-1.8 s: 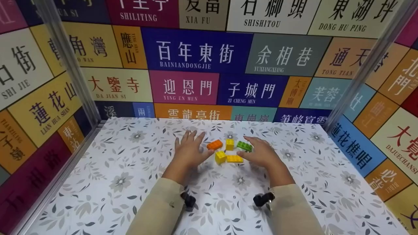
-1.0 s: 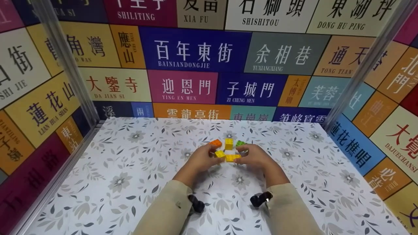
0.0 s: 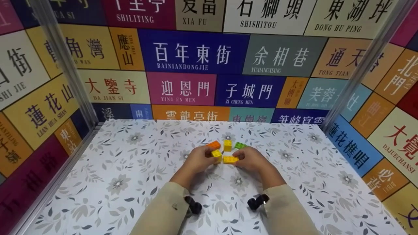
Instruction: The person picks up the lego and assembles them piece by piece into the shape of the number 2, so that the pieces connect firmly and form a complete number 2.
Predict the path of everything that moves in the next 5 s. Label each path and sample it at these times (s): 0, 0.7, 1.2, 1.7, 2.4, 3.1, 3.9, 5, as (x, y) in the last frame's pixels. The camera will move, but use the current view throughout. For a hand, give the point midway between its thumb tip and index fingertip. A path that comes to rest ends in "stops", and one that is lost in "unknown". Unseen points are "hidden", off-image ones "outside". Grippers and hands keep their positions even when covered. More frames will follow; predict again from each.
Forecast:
yellow square lego brick: (217, 154) (206, 154) (202, 157) (204, 161) (205, 164) stops
long yellow lego brick: (231, 159) (217, 164) (211, 169) (210, 171) stops
left hand: (221, 152) (211, 151) (207, 153) (207, 158) (209, 160) stops
right hand: (238, 157) (224, 161) (218, 167) (215, 169) (215, 168) (216, 168) (215, 168) (216, 163)

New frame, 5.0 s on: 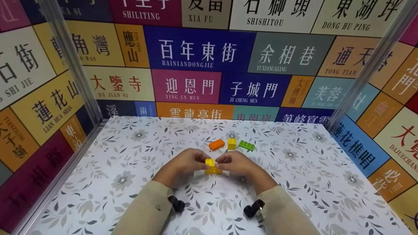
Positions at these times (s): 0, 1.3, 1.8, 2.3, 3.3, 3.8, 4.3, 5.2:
orange lego brick: (217, 144) (216, 145) (213, 148) (214, 147) (216, 153) (216, 155) stops
left hand: (213, 161) (213, 161) (213, 161) (213, 160) (215, 159) (216, 155) stops
right hand: (220, 161) (223, 141) (220, 145) (221, 145) (224, 149) (224, 152) stops

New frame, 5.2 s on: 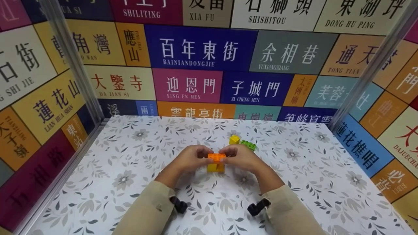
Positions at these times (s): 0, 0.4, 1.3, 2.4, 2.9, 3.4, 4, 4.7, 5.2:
right hand: (224, 153) (224, 153) (225, 150) (242, 141) (243, 138) (241, 136) (241, 134) (239, 132) (234, 137)

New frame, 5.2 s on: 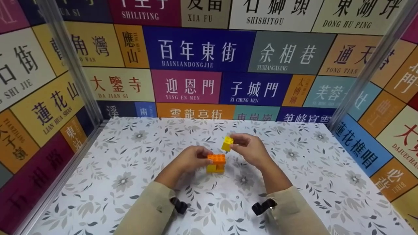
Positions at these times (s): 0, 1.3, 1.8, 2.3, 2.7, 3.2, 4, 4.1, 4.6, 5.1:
yellow square lego brick: (227, 144) (222, 153) stops
right hand: (234, 138) (227, 146) (227, 148) (226, 147) (227, 148) (227, 148) (243, 138) (246, 137) (253, 138) (252, 140)

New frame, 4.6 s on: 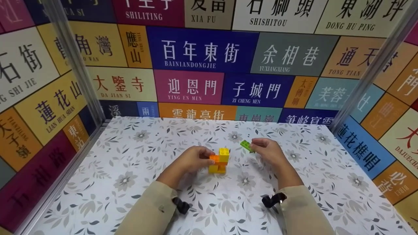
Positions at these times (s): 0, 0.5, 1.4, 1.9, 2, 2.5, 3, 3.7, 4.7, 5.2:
green lego brick: (247, 146) (247, 145) (248, 145) (239, 138) (238, 138) (233, 137) (225, 142) (221, 149) stops
right hand: (255, 139) (254, 141) (254, 142) (245, 136) (244, 136) (238, 135) (231, 140) (227, 146) stops

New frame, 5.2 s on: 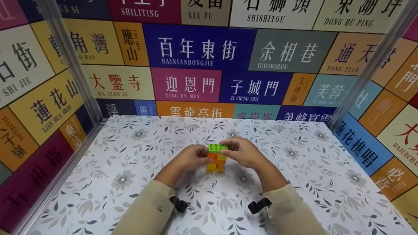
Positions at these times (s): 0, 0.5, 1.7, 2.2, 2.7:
yellow square lego brick: (211, 166) (211, 166) (212, 161) (212, 157) (213, 156)
orange lego brick: (215, 159) (215, 158) (216, 154) (217, 149) (217, 149)
yellow square lego brick: (221, 157) (221, 157) (222, 147) (220, 141) (220, 143)
green lego brick: (217, 148) (218, 148) (217, 140) (217, 135) (215, 139)
left hand: (216, 155) (216, 155) (215, 148) (213, 144) (211, 143)

